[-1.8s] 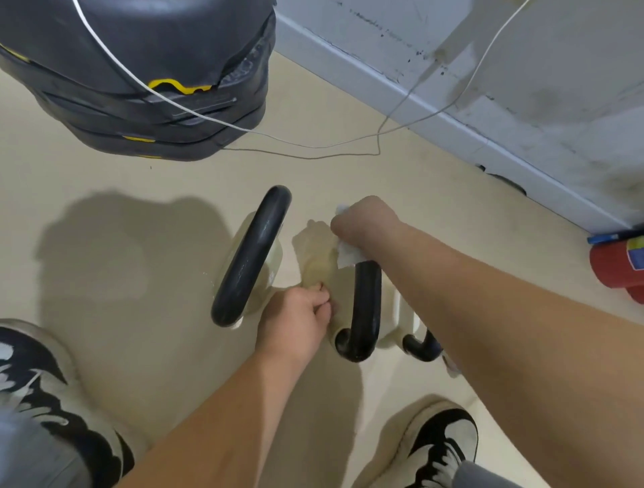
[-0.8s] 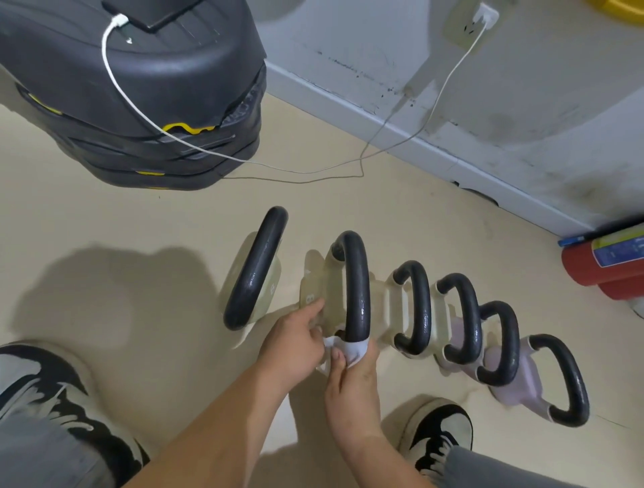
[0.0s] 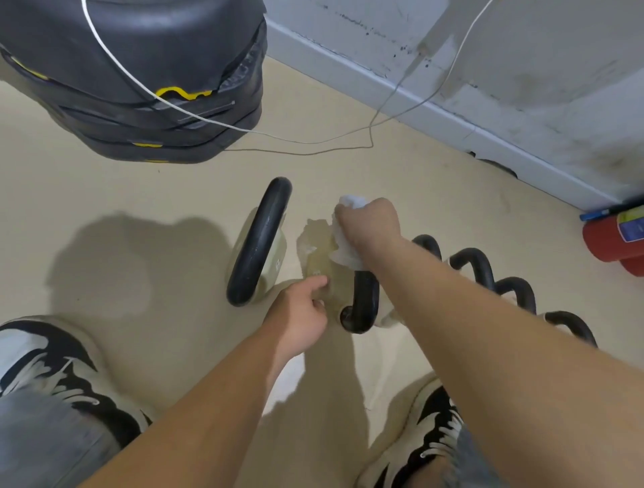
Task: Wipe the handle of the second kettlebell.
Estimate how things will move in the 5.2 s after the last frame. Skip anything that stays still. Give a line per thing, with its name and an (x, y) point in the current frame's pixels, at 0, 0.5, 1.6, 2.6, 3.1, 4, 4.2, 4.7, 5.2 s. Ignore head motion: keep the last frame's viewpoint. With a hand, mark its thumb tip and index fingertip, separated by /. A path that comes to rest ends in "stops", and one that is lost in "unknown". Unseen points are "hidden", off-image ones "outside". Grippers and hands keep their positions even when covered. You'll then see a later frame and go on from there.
white wet wipe: (347, 236) (364, 309) (375, 315) (375, 269) (360, 232) (371, 231) (373, 231) (361, 230) (355, 224)
left hand: (315, 302)/(328, 279) (327, 312)/(333, 277) (396, 272)/(387, 279) (344, 225)/(339, 233) (340, 186)/(330, 167) (374, 200)/(377, 216) (359, 200)/(355, 213) (359, 201)/(370, 199) (343, 219)/(356, 216)
right hand: (344, 209)/(345, 217) (339, 305)/(362, 300) (395, 287)/(376, 295) (413, 246)/(397, 243) (391, 204)/(398, 185) (370, 176)/(341, 211) (391, 172)/(365, 202) (360, 178)/(345, 204) (351, 177)/(346, 216)

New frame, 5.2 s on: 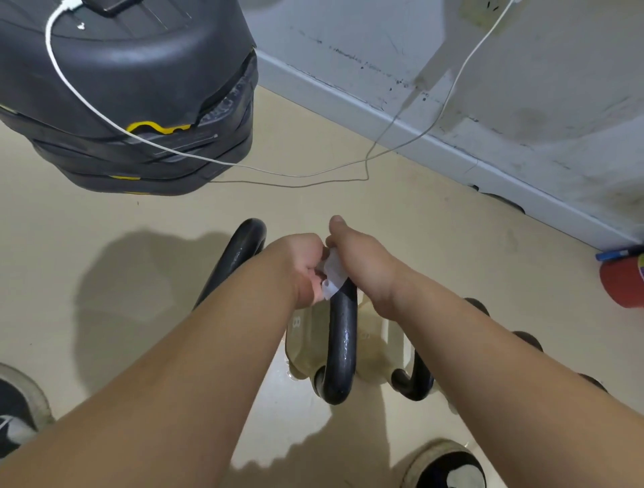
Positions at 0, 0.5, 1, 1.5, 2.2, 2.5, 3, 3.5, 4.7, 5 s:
white wet wipe: (333, 273) (352, 278) (341, 300) (336, 252) (336, 297) (341, 362) (344, 343) (336, 398) (320, 350) (305, 397)
left hand: (322, 265)/(335, 263) (341, 269)/(345, 263) (334, 310)/(372, 321) (337, 248)/(341, 273) (345, 308)/(382, 342) (333, 396)/(347, 369) (347, 360)/(333, 311) (317, 399)/(330, 391) (305, 379)/(307, 409) (321, 432)/(331, 445)
right hand: (329, 221)/(323, 264) (368, 258)/(341, 276) (360, 312)/(317, 340) (356, 235)/(330, 256) (354, 321)/(324, 348) (359, 408)/(354, 362) (364, 346)/(331, 338) (347, 407)/(318, 389) (366, 421)/(348, 413) (342, 437)/(322, 437)

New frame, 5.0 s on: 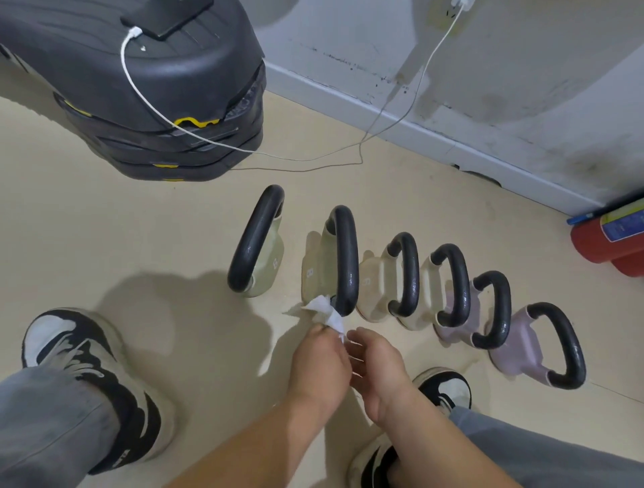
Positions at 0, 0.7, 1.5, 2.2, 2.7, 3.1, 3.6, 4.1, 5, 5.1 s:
white wet wipe: (322, 314) (344, 359) (349, 308) (346, 299) (343, 308) (338, 313) (323, 316) (330, 324) (343, 304) (341, 296)
left hand: (335, 337)/(343, 346) (356, 369)/(342, 357) (326, 302)/(318, 304) (353, 316)/(349, 292) (340, 314)/(336, 317) (327, 308)/(328, 320) (307, 315)/(311, 321) (315, 328)/(326, 337) (316, 282)/(308, 281) (314, 267)/(315, 264)
right hand: (351, 340)/(336, 342) (344, 341)/(330, 346) (366, 309)/(378, 312) (363, 309)/(354, 303) (355, 333)/(332, 328) (334, 338)/(322, 333) (347, 354)/(340, 359) (340, 352)/(332, 342) (377, 295)/(374, 294) (378, 290)/(393, 289)

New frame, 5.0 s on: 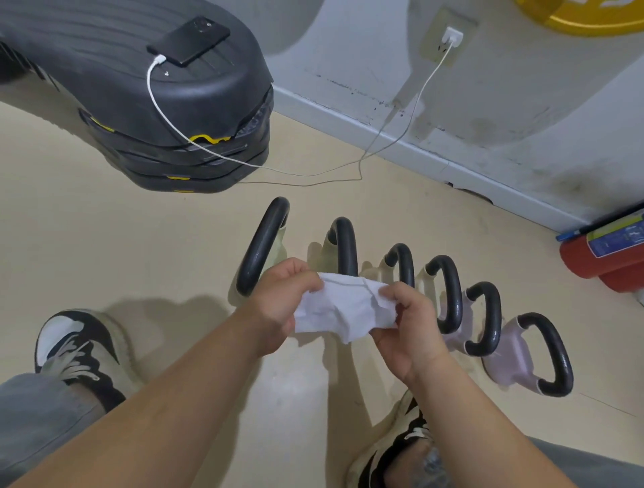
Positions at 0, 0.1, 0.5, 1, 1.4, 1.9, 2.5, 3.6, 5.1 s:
white wet wipe: (343, 305) (341, 299) (349, 276) (346, 279) (348, 297) (342, 313) (342, 313) (337, 339) (336, 314)
left hand: (318, 285)/(312, 283) (316, 272)/(318, 269) (327, 256)/(313, 227) (341, 251)/(349, 256) (337, 291)/(342, 272) (328, 311)/(332, 285) (339, 325)/(346, 307) (333, 341)/(339, 356) (333, 322)/(339, 322)
right hand: (375, 297)/(372, 297) (375, 293)/(389, 292) (389, 255)/(388, 242) (348, 249)/(336, 256) (353, 298)/(350, 283) (357, 302)/(343, 305) (351, 320)/(330, 316) (345, 346)/(339, 351) (350, 315)/(336, 323)

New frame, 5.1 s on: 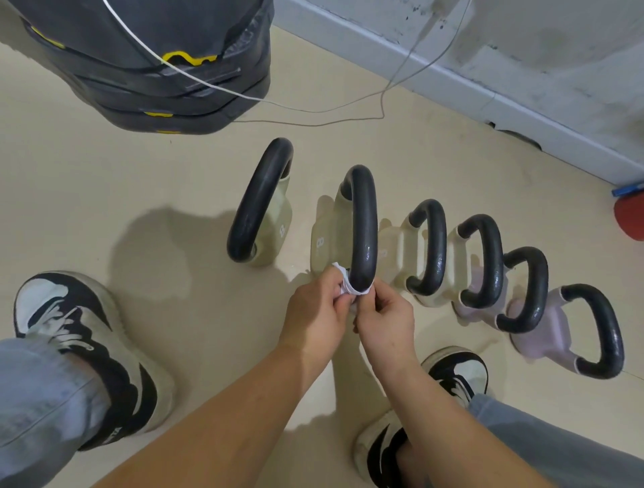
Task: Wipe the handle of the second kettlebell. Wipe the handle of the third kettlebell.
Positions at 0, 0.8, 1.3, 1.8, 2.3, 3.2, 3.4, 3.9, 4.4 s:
white wet wipe: (348, 286) (364, 290) (328, 304) (350, 307) (373, 311) (417, 304) (536, 257) outside (572, 239)
left hand: (345, 294)/(352, 296) (350, 299)/(350, 299) (325, 312)/(338, 317) (338, 271)/(350, 280) (369, 329)/(382, 317) (402, 301)/(409, 289) (513, 197)/(521, 218) outside (604, 160)/(551, 203)
right hand: (365, 286)/(348, 296) (361, 301)/(363, 325) (336, 323)/(333, 336) (360, 312)/(348, 304) (375, 334)/(367, 334) (452, 276)/(429, 267) (568, 252)/(546, 248) outside/(630, 203) (599, 203)/(540, 181)

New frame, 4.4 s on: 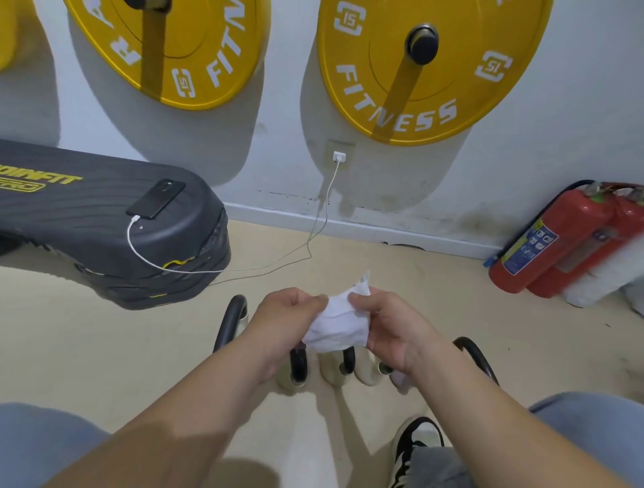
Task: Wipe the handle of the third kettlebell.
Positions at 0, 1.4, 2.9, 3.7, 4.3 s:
white wet wipe: (339, 322) (343, 353) (333, 308) (330, 309) (335, 306)
left hand: (325, 297)/(317, 313) (326, 328)/(322, 331) (339, 350)/(334, 336) (331, 356)/(319, 339) (335, 353)/(325, 338)
right hand: (347, 306)/(336, 300) (370, 328)/(365, 323) (337, 315)/(338, 317) stops

